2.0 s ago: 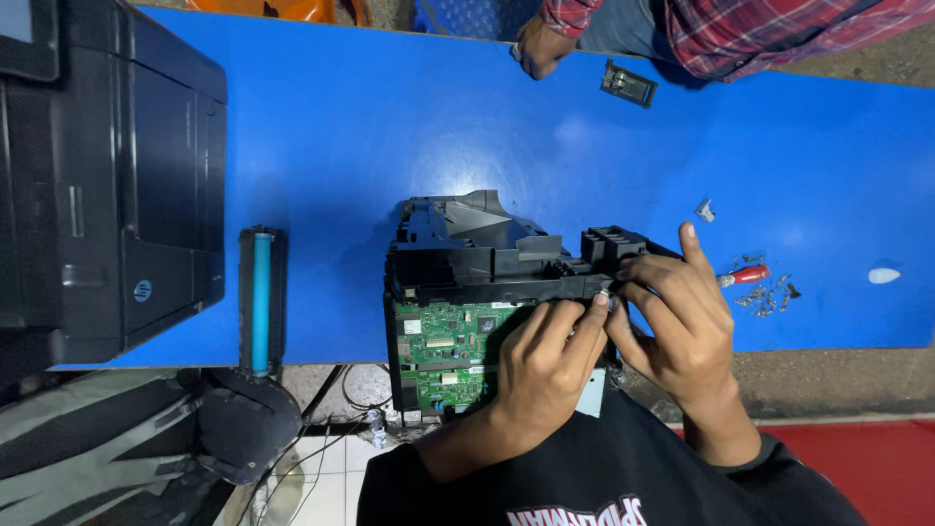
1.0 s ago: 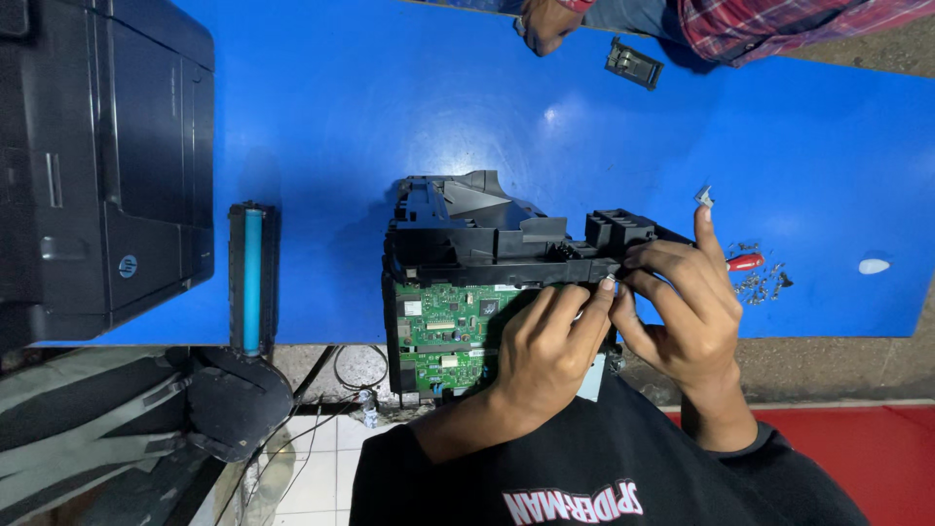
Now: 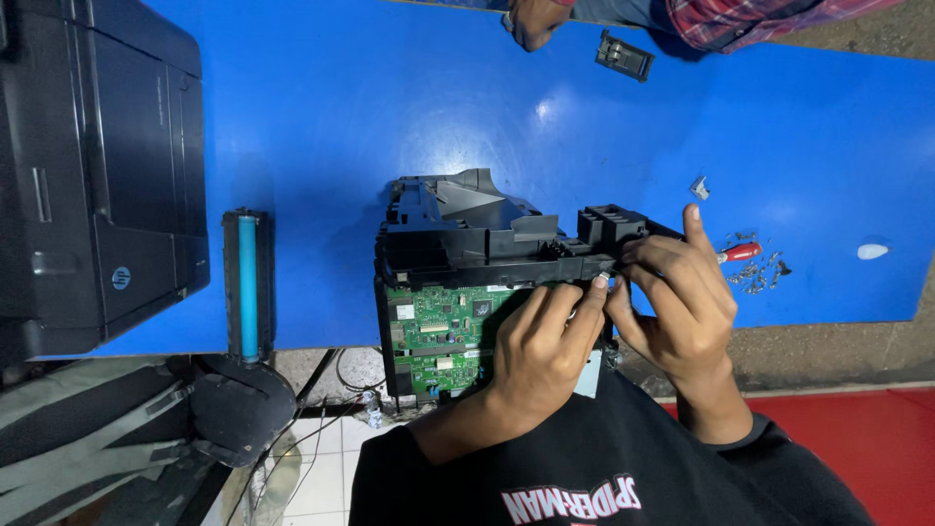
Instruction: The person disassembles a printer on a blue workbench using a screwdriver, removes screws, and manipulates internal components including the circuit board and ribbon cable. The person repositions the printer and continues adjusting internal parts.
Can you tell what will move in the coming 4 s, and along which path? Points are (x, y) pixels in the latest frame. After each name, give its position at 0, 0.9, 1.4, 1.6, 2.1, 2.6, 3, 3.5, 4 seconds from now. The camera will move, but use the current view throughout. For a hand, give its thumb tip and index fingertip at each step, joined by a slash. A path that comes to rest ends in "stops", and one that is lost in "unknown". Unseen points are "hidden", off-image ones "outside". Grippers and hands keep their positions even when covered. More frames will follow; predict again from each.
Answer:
white ribbon cable: (603, 278) (602, 276) (601, 289) (610, 288) (615, 299) (618, 298) (617, 308) (622, 310) (624, 321)
left hand: (600, 311)/(602, 276) (599, 309)/(602, 275) (608, 311)/(594, 301) (609, 311)/(581, 309) (609, 314)/(582, 313) (618, 318)/(597, 316) (616, 322)/(612, 277) (620, 322)/(608, 267) (625, 328)/(605, 291)
right hand: (618, 271)/(629, 268) (611, 274)/(624, 269) (660, 299)/(672, 299) (656, 300)/(670, 301) (656, 300)/(687, 293) (630, 295)/(648, 288) (632, 303)/(667, 293) (634, 304)/(666, 305) (634, 317)/(638, 308)

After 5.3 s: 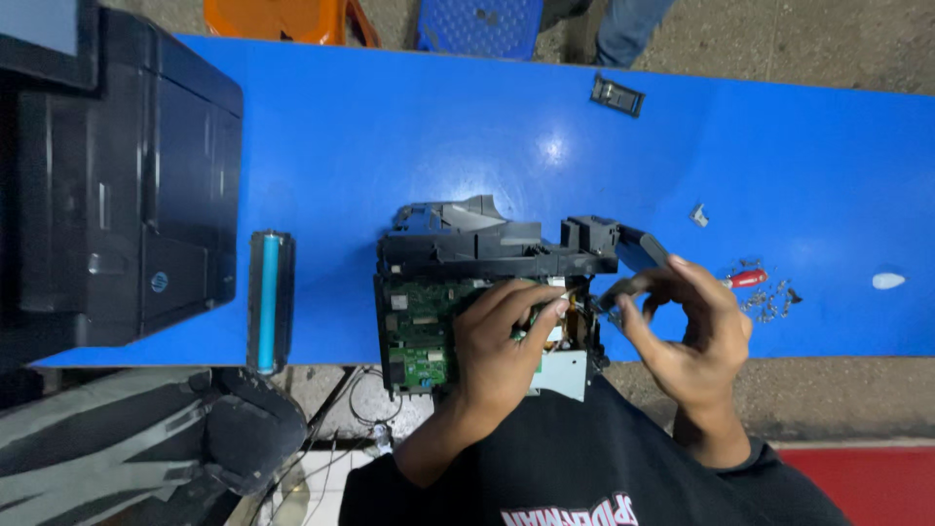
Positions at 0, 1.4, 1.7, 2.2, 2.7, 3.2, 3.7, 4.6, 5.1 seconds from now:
white ribbon cable: (558, 288) (585, 294) (584, 286) (577, 276) stops
left hand: (562, 303)/(558, 288) (577, 307)/(576, 288) (579, 296)/(573, 279) (576, 288)/(564, 270) (571, 287)/(557, 263) stops
right hand: (620, 301)/(671, 257) (640, 307)/(665, 287) (621, 311)/(622, 291) (599, 292)/(604, 282) (589, 294)/(597, 290) (594, 289)/(618, 287) (592, 288)/(630, 289) stops

